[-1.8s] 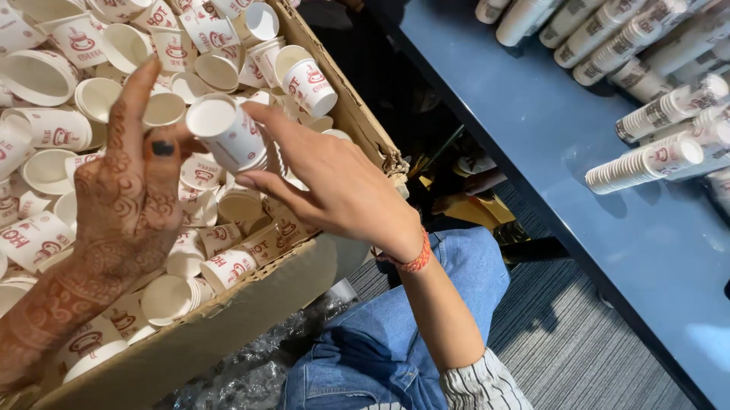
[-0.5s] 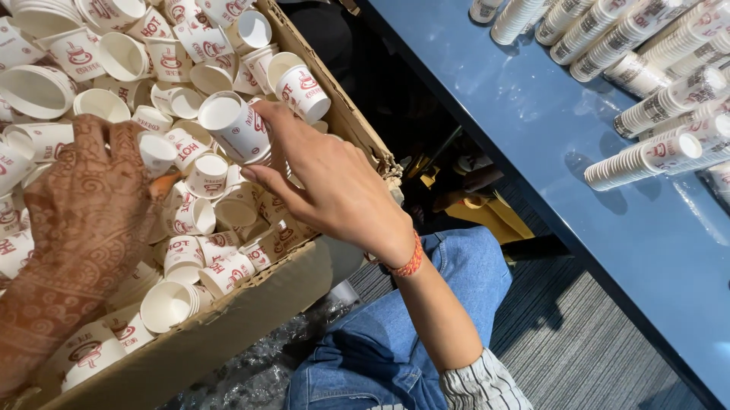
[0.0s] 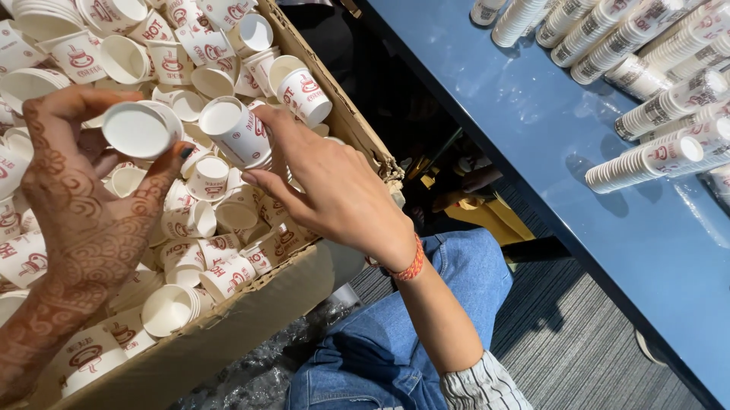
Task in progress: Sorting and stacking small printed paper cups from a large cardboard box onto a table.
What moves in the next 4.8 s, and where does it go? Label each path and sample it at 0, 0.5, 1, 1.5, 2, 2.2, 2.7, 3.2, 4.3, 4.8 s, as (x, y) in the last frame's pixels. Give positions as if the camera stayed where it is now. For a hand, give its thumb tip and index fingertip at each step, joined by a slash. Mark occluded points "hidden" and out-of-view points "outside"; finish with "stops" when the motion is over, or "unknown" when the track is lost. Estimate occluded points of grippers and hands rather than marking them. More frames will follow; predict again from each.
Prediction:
stack of nested printed paper cups: (238, 132) (239, 132) (235, 136) (260, 167) (248, 156) (249, 156) (245, 156) (244, 163) (243, 158) (239, 157)
white paper cup with red print: (143, 129) (155, 130) (140, 111) (230, 160) (227, 146) (228, 147) (223, 146) (222, 156) hidden hidden
white paper cup with red print: hidden hidden hidden hidden hidden hidden (160, 146) (194, 182) (207, 145) (207, 142)
left hand: (178, 144)/(105, 104) (195, 170)/(164, 122) (124, 122)/(116, 109) (235, 199)/(203, 140) (162, 194)/(158, 141) (157, 227)/(166, 185) (166, 189)/(146, 111) (208, 208)/(186, 110) (151, 158)/(120, 107) (193, 235)/(186, 189)
right hand: (250, 173)/(260, 110) (250, 173)/(262, 106) (247, 177)/(258, 112) (252, 193)/(255, 131) (250, 186)/(256, 116) (251, 187)/(256, 119) (248, 186)/(252, 118) (248, 190)/(250, 121) (246, 193)/(245, 124) (246, 188)/(253, 122)

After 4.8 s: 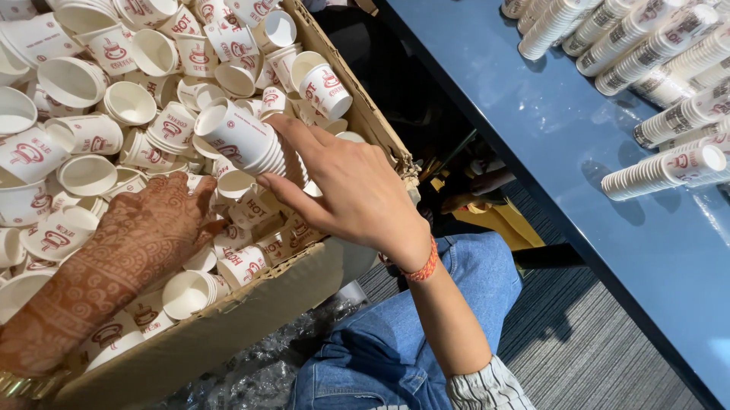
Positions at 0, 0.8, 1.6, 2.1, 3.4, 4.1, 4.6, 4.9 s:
stack of nested printed paper cups: (262, 148) (256, 153) (272, 169) (274, 159) (266, 150) (274, 167) (270, 146) (269, 151)
white paper cup with red print: hidden (154, 112) (234, 158) (238, 145) (243, 134) hidden hidden hidden
white paper cup with red print: hidden hidden hidden hidden (154, 117) (225, 148) (241, 129) (237, 134)
left hand: (210, 225)/(205, 179) (180, 134)/(124, 104) (207, 149)/(189, 117) (210, 222)/(207, 184) (183, 146)/(121, 89) (243, 198)/(222, 99) (221, 186)/(209, 122) (219, 224)/(229, 167)
right hand: (268, 179)/(277, 115) (267, 185)/(274, 118) (273, 197)/(270, 127) (272, 188)/(278, 120) (274, 183)/(278, 114) (275, 195)/(275, 130) (275, 180)/(279, 114) (276, 182)/(280, 115)

